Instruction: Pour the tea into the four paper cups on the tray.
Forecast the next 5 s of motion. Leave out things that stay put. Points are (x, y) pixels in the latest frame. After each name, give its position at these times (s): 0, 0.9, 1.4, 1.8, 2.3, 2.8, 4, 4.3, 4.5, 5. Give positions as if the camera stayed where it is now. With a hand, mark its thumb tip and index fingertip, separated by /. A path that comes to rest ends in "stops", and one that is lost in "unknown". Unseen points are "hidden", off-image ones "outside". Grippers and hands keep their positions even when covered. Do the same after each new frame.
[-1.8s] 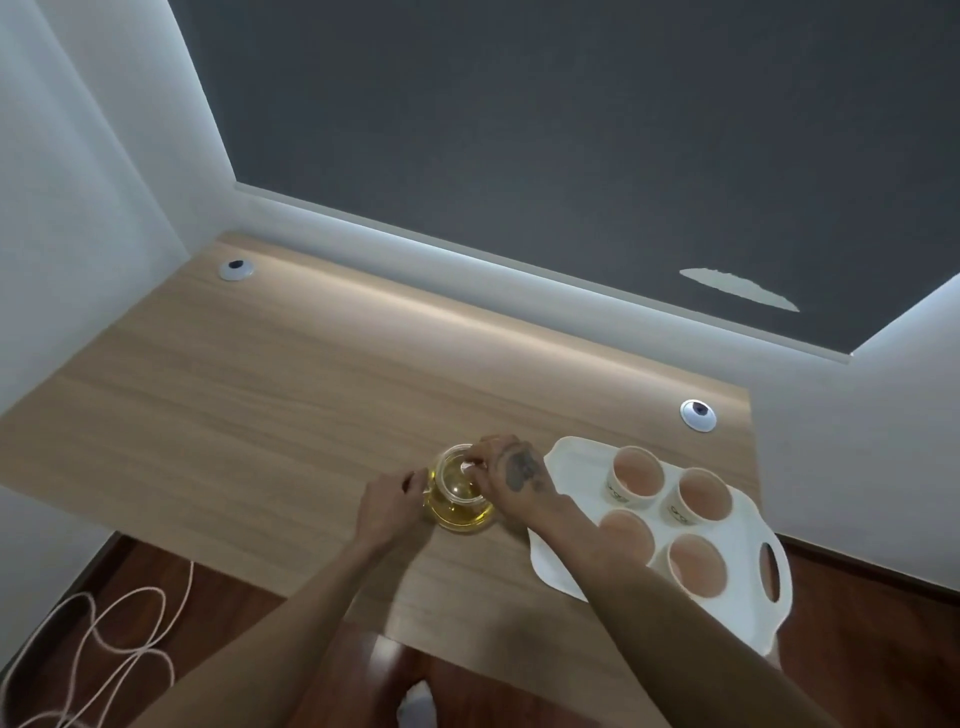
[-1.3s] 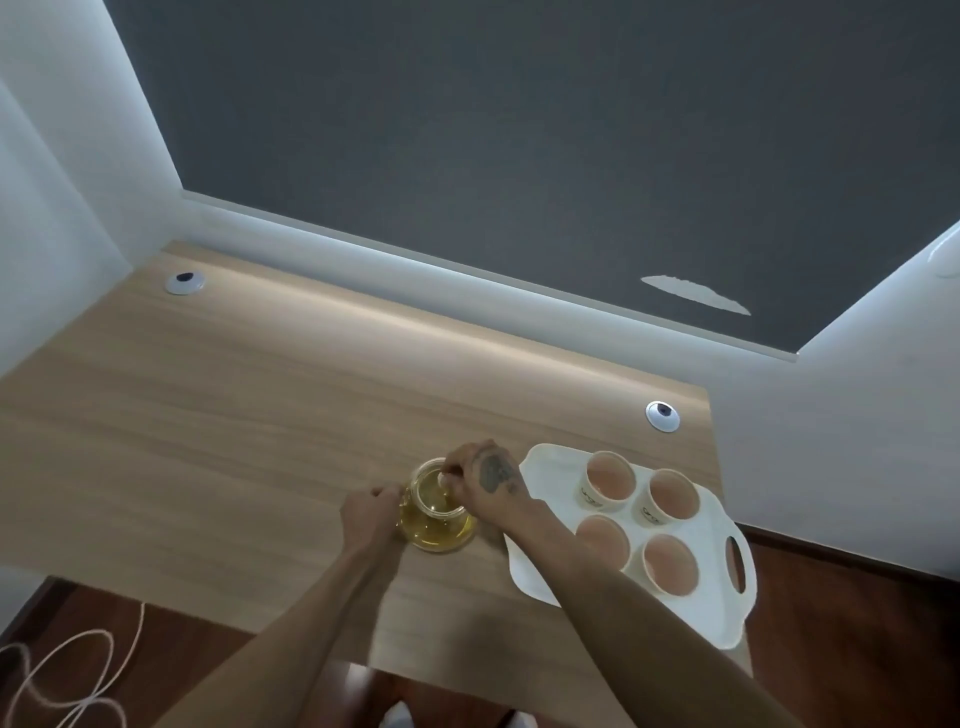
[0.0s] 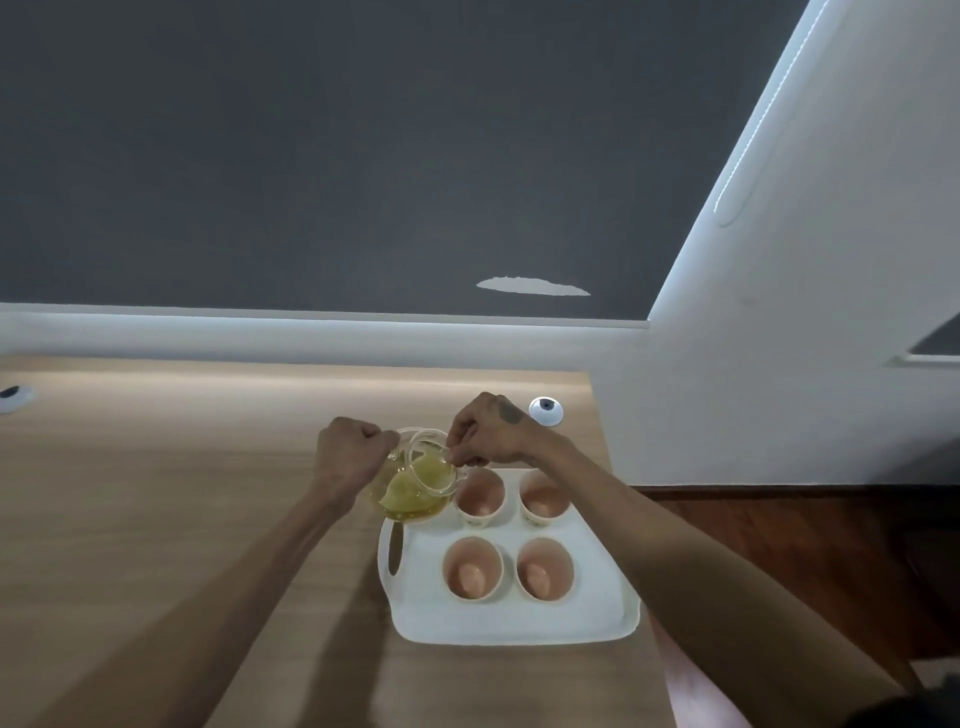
glass teapot: (415, 477) (430, 462) (435, 459) (434, 456) (432, 457) (434, 457) (489, 458) (512, 463) (518, 461) (523, 457)
left hand: (391, 442)/(363, 452) (420, 423)/(403, 446) (428, 416)/(408, 443) (427, 414)/(405, 435) (422, 413)/(407, 433) (428, 413)/(413, 436) (465, 418)/(444, 427) (506, 419)/(496, 444) (517, 416)/(507, 438) (530, 414)/(517, 434)
right hand: (452, 460)/(459, 453) (481, 459)/(481, 455) (487, 460)/(486, 453) (486, 458)/(485, 452) (485, 460)/(485, 452) (489, 463)/(487, 454) (526, 444)/(531, 441) (562, 467)/(563, 464) (567, 471)/(567, 468) (573, 471)/(569, 465)

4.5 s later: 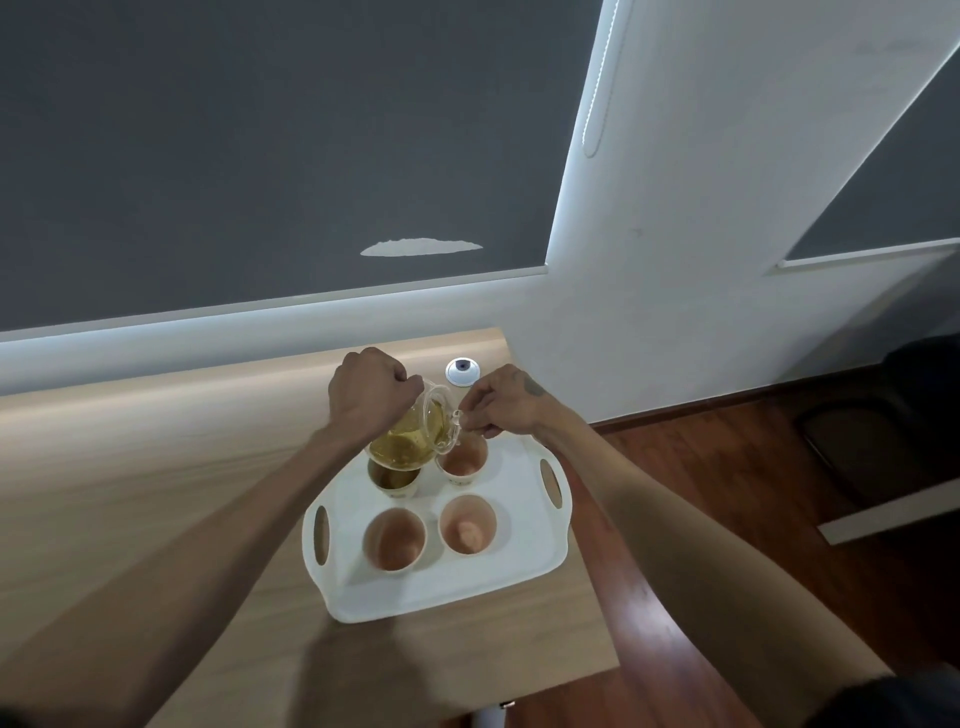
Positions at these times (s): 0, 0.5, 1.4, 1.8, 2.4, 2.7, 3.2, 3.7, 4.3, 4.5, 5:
glass teapot: (414, 426) (419, 421) (420, 422) (412, 425) (420, 489) (429, 495) (434, 500) (431, 501) (432, 500) (428, 504) (438, 503)
left hand: (411, 382)/(400, 406) (422, 377)/(411, 400) (427, 372)/(416, 393) (386, 391)/(359, 413) (414, 436)/(395, 463) (439, 453)/(420, 468) (449, 451)/(425, 472) (446, 454)/(432, 465) (441, 462)/(418, 479) (435, 466)/(413, 489) (454, 463)/(428, 486)
right hand: (470, 426)/(468, 424) (476, 425)/(472, 420) (476, 430)/(473, 425) (448, 405)/(453, 399) (472, 487)/(480, 485) (485, 514)/(492, 502) (491, 521)/(494, 508) (490, 524)/(497, 510) (487, 527)/(489, 512) (484, 520)/(489, 508) (491, 537)/(493, 523)

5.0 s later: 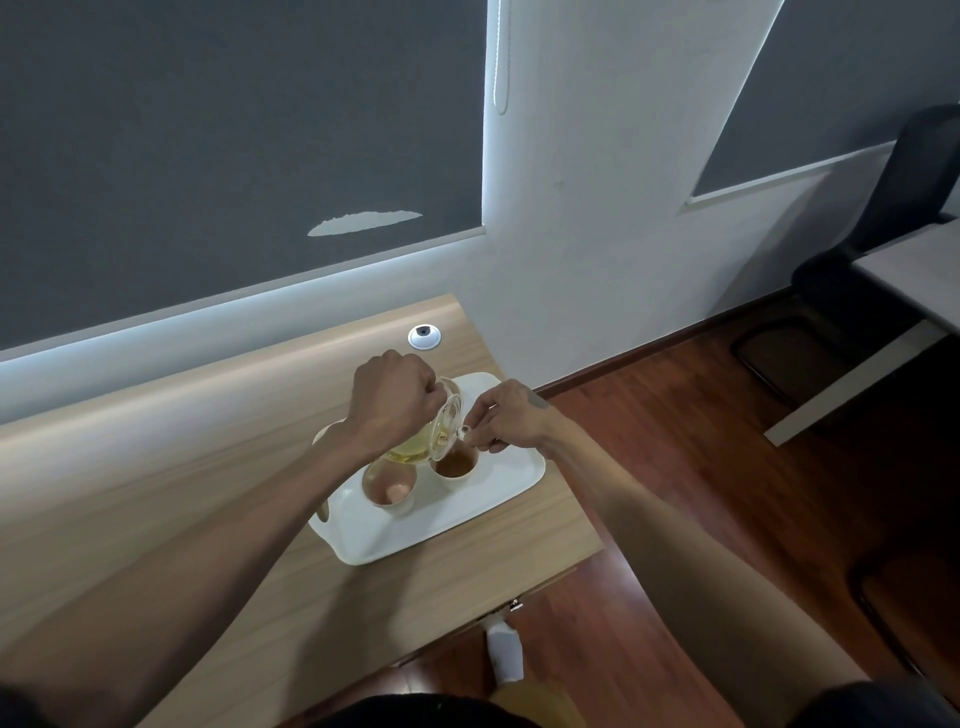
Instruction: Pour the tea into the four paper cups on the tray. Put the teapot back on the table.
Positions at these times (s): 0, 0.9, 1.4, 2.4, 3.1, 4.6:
glass teapot: (423, 425) (365, 448) (367, 459) (377, 466) (385, 472) (222, 449)
left hand: (431, 387)/(411, 409) (352, 404)/(334, 428) (368, 428)/(351, 441) (376, 425)/(372, 438) (390, 432)/(378, 455) (188, 470)/(195, 474)
right hand: (475, 446)/(474, 436) (413, 441)/(417, 436) (412, 477)/(414, 470) (414, 476)/(414, 462) (422, 493)/(422, 477) (219, 419)/(212, 418)

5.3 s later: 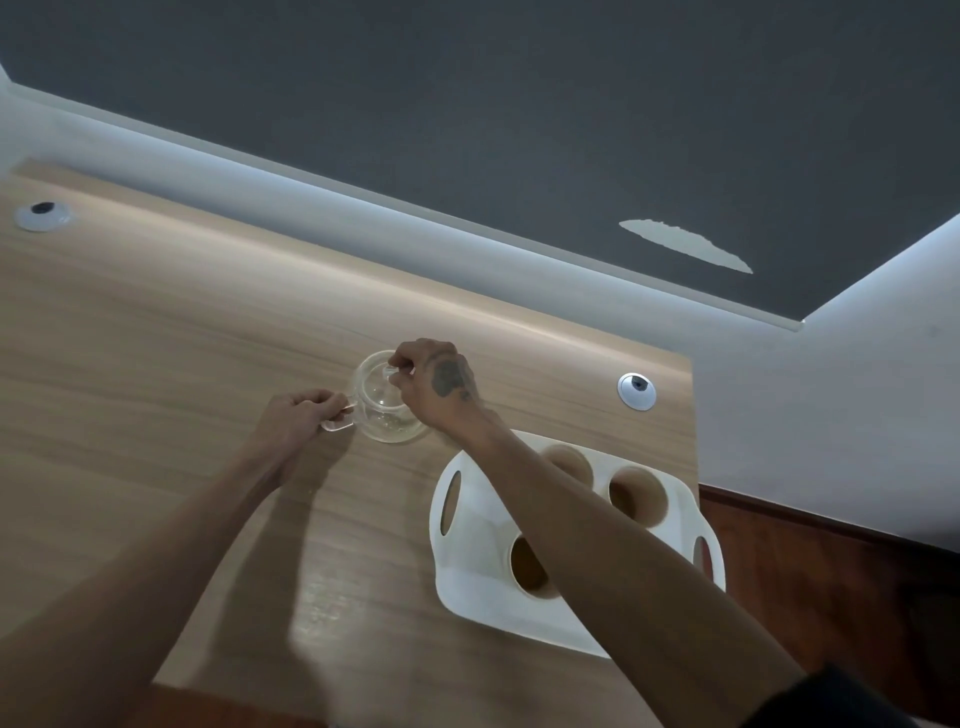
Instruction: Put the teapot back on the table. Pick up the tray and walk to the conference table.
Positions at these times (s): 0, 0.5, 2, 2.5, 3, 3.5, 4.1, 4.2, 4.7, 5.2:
white plastic tray: (576, 542) (576, 542) (571, 544) (603, 608) outside outside outside outside outside outside
paper cup: (566, 467) (566, 467) (566, 467) (587, 518) (805, 677) outside outside outside outside outside
paper cup: (636, 497) (636, 497) (636, 497) (667, 547) outside outside outside outside outside outside
paper cup: (533, 566) (533, 566) (533, 566) (541, 597) outside outside outside outside outside outside
paper cup: (609, 588) (609, 588) (609, 588) (627, 626) outside outside outside outside outside outside
left hand: (348, 398)/(352, 410) (344, 364)/(339, 364) (440, 510)/(431, 495) (484, 511)/(453, 538) (667, 623)/(622, 637) outside outside outside outside outside
right hand: (396, 372)/(394, 366) (417, 369)/(420, 334) (701, 566)/(707, 567) (765, 630)/(756, 639) outside outside outside outside outside outside

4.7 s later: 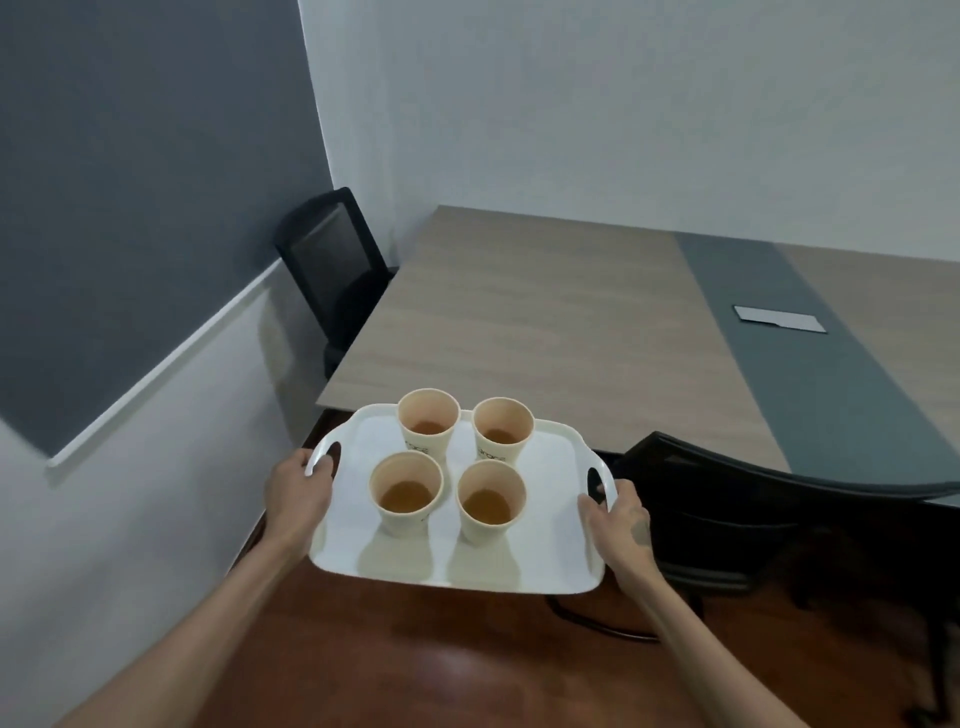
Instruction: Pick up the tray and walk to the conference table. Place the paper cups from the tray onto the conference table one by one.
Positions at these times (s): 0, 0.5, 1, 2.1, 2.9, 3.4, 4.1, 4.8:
white plastic tray: (458, 498) (455, 429) (461, 404) (477, 407) stops
paper cup: (427, 420) (433, 365) (443, 351) (460, 360) stops
paper cup: (501, 429) (490, 378) (489, 366) (507, 378) stops
paper cup: (406, 489) (415, 417) (427, 396) (444, 404) stops
paper cup: (490, 498) (477, 414) (481, 385) (490, 387) (490, 370) (489, 373) (561, 357) (614, 371)
left hand: (323, 460)/(330, 475) (354, 388)/(363, 395) (389, 356)/(388, 370) (397, 372)/(403, 374) (404, 369)/(400, 375) (411, 358)/(402, 374) (411, 360)/(401, 378) (402, 377)/(399, 378)
right hand: (588, 498)/(601, 495) (555, 417)/(563, 415) (547, 393)/(554, 391) (553, 401)/(561, 395) (517, 368)/(540, 347) (477, 383)/(499, 348) (547, 363)/(573, 338) (602, 374)/(630, 360)

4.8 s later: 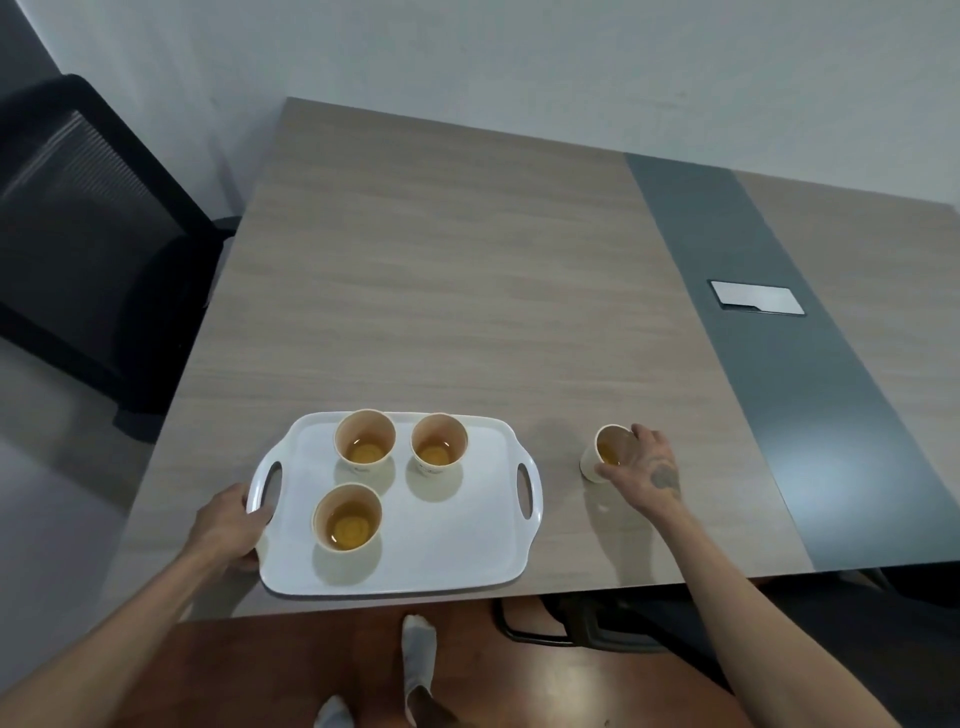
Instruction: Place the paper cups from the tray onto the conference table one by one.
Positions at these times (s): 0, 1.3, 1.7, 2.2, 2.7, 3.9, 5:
white plastic tray: (394, 503) (394, 503) (394, 503) (394, 503) (394, 503) (394, 503) (425, 450)
paper cup: (365, 441) (365, 441) (363, 427) (342, 401) (273, 347) (253, 345) (253, 345)
paper cup: (438, 444) (438, 444) (438, 444) (438, 444) (438, 444) (438, 444) (486, 371)
paper cup: (348, 519) (348, 519) (348, 519) (348, 519) (348, 519) (348, 519) (356, 443)
left hand: (264, 508)/(260, 510) (259, 467)/(241, 456) (373, 449)/(346, 378) (349, 421)/(325, 368) (290, 364)/(258, 336) (245, 419)/(227, 423) (238, 388)/(247, 410)
right hand: (597, 470)/(631, 435) (513, 481)/(519, 449) (507, 484)/(512, 450) (506, 484)/(509, 447) (507, 485)/(508, 445) (502, 477)/(524, 441) (582, 470)/(597, 454)

